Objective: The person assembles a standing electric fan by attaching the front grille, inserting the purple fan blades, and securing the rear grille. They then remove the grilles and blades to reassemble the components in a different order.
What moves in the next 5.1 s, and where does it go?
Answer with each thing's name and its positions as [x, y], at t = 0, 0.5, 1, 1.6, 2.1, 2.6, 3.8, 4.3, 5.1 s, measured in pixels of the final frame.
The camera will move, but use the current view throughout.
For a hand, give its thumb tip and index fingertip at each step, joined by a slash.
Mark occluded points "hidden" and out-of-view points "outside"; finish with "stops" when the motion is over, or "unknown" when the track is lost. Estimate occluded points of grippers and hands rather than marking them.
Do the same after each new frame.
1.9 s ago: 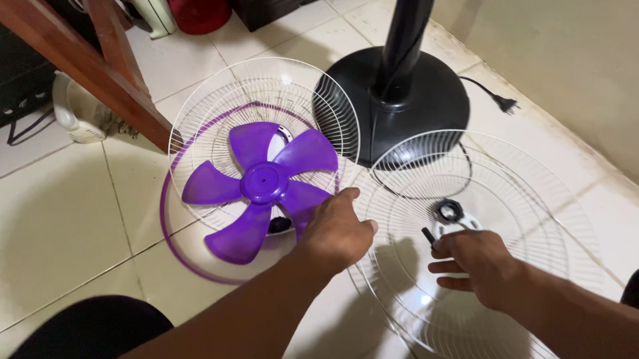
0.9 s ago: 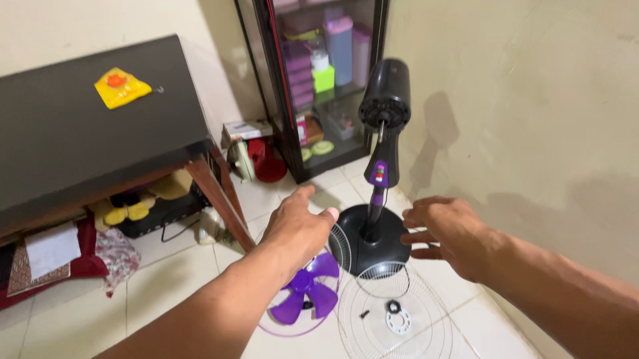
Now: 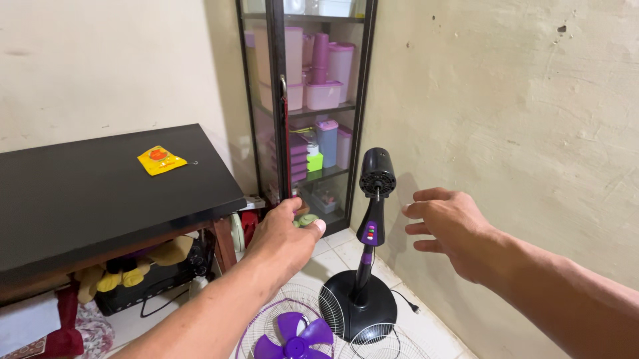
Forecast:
white wire rear grille with slotted hub: [381, 347] [381, 347] [381, 347] [381, 347] [381, 347] [381, 347] outside outside [384, 309]
black ring lock nut: outside outside outside outside outside outside outside outside [415, 354]
left hand: [321, 223]/[295, 200] [332, 209]/[305, 194] [349, 188]/[305, 171] [361, 220]/[329, 212] [363, 245]/[339, 241] [362, 295]/[343, 286] outside [349, 346]/[347, 341] [359, 284]/[357, 283]
right hand: [408, 209]/[415, 201] [417, 205]/[428, 196] [437, 220]/[458, 187] [438, 240]/[448, 220] [422, 265]/[430, 254] [407, 316]/[415, 304] outside outside [417, 347]/[416, 345]

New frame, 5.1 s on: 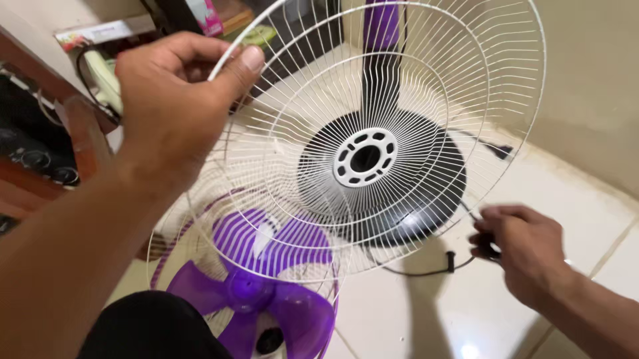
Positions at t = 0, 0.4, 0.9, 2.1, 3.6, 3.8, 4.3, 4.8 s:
black ring lock nut: [486, 244] outside hidden hidden hidden hidden hidden hidden

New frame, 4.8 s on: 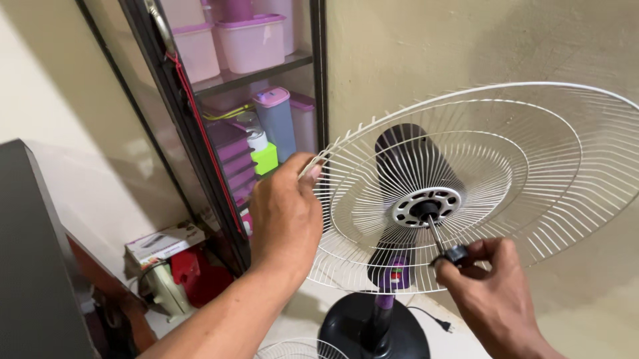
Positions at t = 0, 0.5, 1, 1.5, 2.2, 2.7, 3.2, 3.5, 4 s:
white wire rear grille with slotted hub: [426, 206] [406, 204] [388, 200] [388, 202] [407, 185] [410, 188] [414, 191] [417, 193] [423, 196]
black ring lock nut: [450, 256] [450, 259] [447, 263] [424, 229] [418, 197] [422, 198] [429, 200] [421, 200] [430, 201]
left hand: [309, 170]/[317, 166] [302, 172]/[315, 156] [291, 174]/[303, 151] [288, 172]/[301, 145] [295, 164]/[312, 145] [298, 163]/[314, 144] [298, 167]/[315, 148] [301, 167]/[316, 150] [304, 160]/[317, 148]
right hand: [444, 266]/[474, 258] [454, 262]/[470, 261] [444, 263]/[464, 261] [420, 231]/[442, 232] [429, 195]/[418, 202] [438, 192]/[421, 208] [410, 200]/[427, 208] [417, 192]/[418, 211] [415, 210]/[439, 210]

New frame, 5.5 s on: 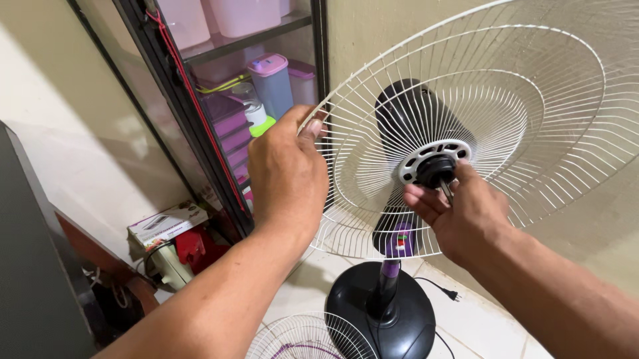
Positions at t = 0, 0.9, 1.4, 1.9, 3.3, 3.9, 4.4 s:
white wire rear grille with slotted hub: [434, 162] [435, 163] [440, 165] [437, 168] [377, 157] stops
black ring lock nut: [436, 171] [433, 172] [441, 173] [434, 175] [504, 141] stops
left hand: [308, 124]/[320, 114] [308, 126]/[320, 115] [313, 125]/[324, 115] [316, 125]/[325, 118] [356, 358]/[260, 313] outside outside
right hand: [465, 167]/[444, 179] [445, 172]/[458, 191] [463, 180]/[451, 193] [439, 165]/[442, 173] [544, 304]/[517, 305] outside outside

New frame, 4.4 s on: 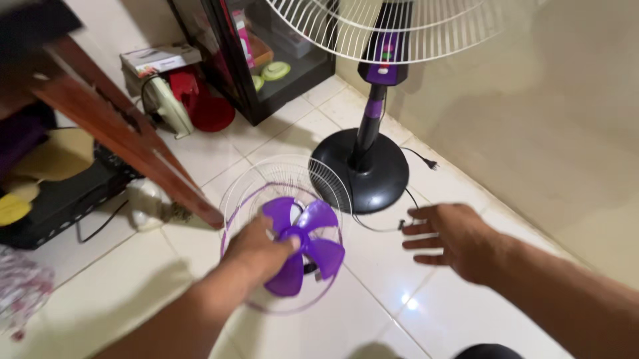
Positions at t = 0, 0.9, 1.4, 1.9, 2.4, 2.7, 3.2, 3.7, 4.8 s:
white wire rear grille with slotted hub: [384, 18] [384, 18] [384, 18] [384, 18] [384, 18] [384, 18] [384, 18] outside outside
purple fan blade: [297, 241] [291, 232] [294, 210] hidden hidden hidden outside outside outside
left hand: [295, 236]/[268, 217] [278, 264]/[277, 262] [263, 263]/[257, 248] unknown
right hand: [416, 213]/[409, 220] [357, 253]/[359, 256] [347, 219]/[362, 222] unknown

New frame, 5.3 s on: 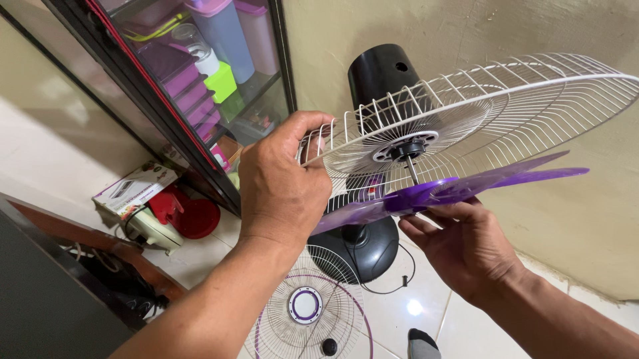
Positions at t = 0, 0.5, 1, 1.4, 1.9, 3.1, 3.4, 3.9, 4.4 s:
white wire rear grille with slotted hub: [405, 147] [411, 151] [430, 139] [422, 145] [422, 145] hidden hidden hidden hidden
purple fan blade: [421, 195] [420, 177] [439, 168] [416, 195] [416, 195] hidden hidden hidden hidden
white wire front grille with purple-ringed badge: [305, 305] [305, 305] [305, 305] [305, 305] [305, 305] [305, 305] [301, 350] [306, 358] [319, 349]
black blade cap knob: [329, 347] [329, 347] [329, 347] [329, 347] [329, 347] [329, 347] [329, 347] outside outside
left hand: [322, 140]/[328, 120] [319, 149]/[332, 127] [323, 153]/[340, 111] [295, 217]/[266, 145] outside outside outside outside outside
right hand: [433, 205]/[432, 197] [423, 179]/[425, 168] [452, 167]/[442, 165] [476, 207]/[456, 205] outside/[494, 351] outside outside outside outside

